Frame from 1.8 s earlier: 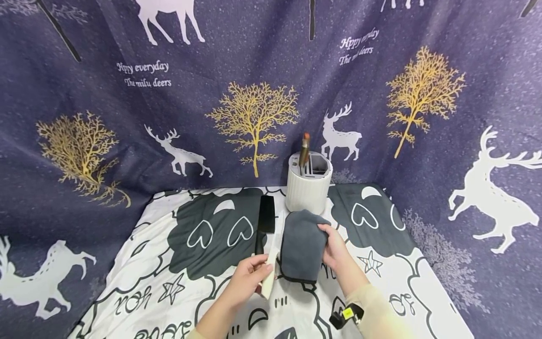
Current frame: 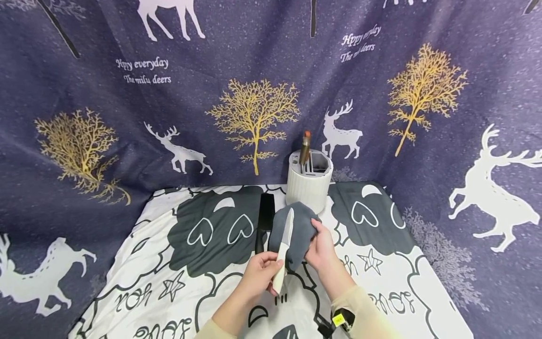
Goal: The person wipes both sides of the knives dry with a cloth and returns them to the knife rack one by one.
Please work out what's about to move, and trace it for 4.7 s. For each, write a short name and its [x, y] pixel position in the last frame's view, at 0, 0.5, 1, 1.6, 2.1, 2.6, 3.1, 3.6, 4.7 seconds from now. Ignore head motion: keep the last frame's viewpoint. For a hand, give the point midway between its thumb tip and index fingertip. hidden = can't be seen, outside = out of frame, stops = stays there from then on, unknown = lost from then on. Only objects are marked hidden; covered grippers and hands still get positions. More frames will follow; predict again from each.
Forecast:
left hand: [284, 264] [279, 258] [280, 262] [280, 262] [277, 256] [279, 260] [280, 265] [278, 256] [277, 254]
right hand: [306, 218] [301, 224] [304, 219] [305, 214] [303, 223] [302, 217] [311, 211] [297, 220] [299, 227]

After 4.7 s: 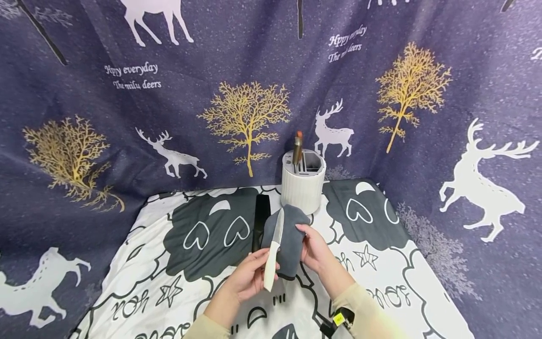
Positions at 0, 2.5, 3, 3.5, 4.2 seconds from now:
small white-handled knife: [274, 249] hidden hidden hidden [270, 228]
dark gray cloth: [289, 241] [256, 271] [258, 253] [257, 275] [281, 259]
right hand: [294, 226] [263, 288] [265, 265] [265, 283] [289, 234]

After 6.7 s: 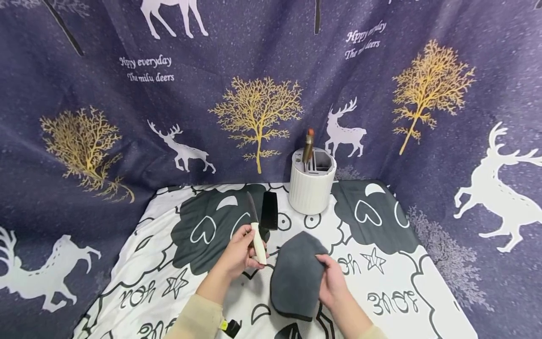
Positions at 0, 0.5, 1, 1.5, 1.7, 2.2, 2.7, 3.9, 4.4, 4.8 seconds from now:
small white-handled knife: [256, 228] [259, 226] [261, 224] [263, 223] [263, 222] [262, 213] [266, 191] [302, 151] [308, 148] [309, 153]
dark gray cloth: [297, 276] [364, 248] [359, 238] [360, 249] stops
left hand: [255, 232] [260, 236] [262, 235] [265, 239] [265, 240] [262, 229] [258, 208] [293, 141] [303, 137] [311, 136]
right hand: [314, 254] [377, 229] [358, 238] [338, 254] [337, 256] [348, 245] [341, 205] [321, 186] stops

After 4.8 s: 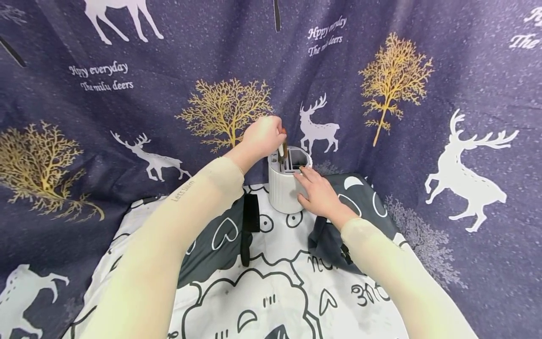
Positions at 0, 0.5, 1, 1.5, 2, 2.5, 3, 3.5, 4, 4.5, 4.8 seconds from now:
left hand: [281, 136] [285, 144] [287, 153] [289, 149] [289, 148] [285, 151] [249, 190] [242, 241] stops

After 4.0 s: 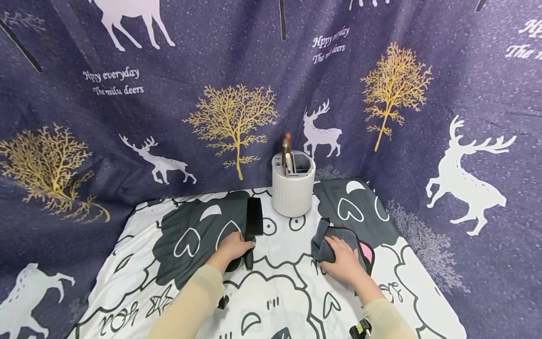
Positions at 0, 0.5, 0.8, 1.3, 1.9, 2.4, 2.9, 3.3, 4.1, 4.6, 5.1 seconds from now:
dark gray cloth: [340, 244] [340, 244] [340, 244] [340, 243] [342, 241] [348, 236] [309, 206] [262, 216] [265, 203] [269, 193] [255, 215]
black cleaver: [253, 227] [252, 229] [250, 227] [250, 227] [251, 228] [252, 225] [263, 221] [263, 243] [266, 232] [269, 229] [256, 247]
left hand: [247, 245] [243, 246] [243, 245] [247, 242] [245, 241] [246, 243] [259, 242] [263, 242] [264, 246] [264, 245] [257, 234]
right hand: [323, 251] [326, 249] [328, 247] [329, 246] [337, 240] [351, 232] [312, 201] [262, 223] [264, 212] [268, 200] [254, 227]

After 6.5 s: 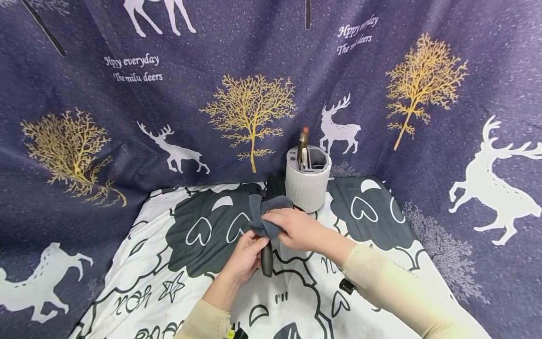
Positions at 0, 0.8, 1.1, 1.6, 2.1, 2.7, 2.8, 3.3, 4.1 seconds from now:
dark gray cloth: [269, 214] [287, 189] [296, 189] [299, 191] [326, 189] [286, 196] [276, 203] [262, 215] [272, 193]
black cleaver: [268, 245] [282, 227] [283, 227] [281, 228] [268, 223] [269, 220] [268, 224] [269, 244] [269, 229]
left hand: [268, 236] [276, 247] [273, 248] [273, 254] [270, 244] [277, 241] [278, 242] [273, 248] [278, 250]
right hand: [269, 224] [286, 193] [295, 187] [300, 186] [334, 174] [293, 194] [283, 203] [265, 227] [270, 201]

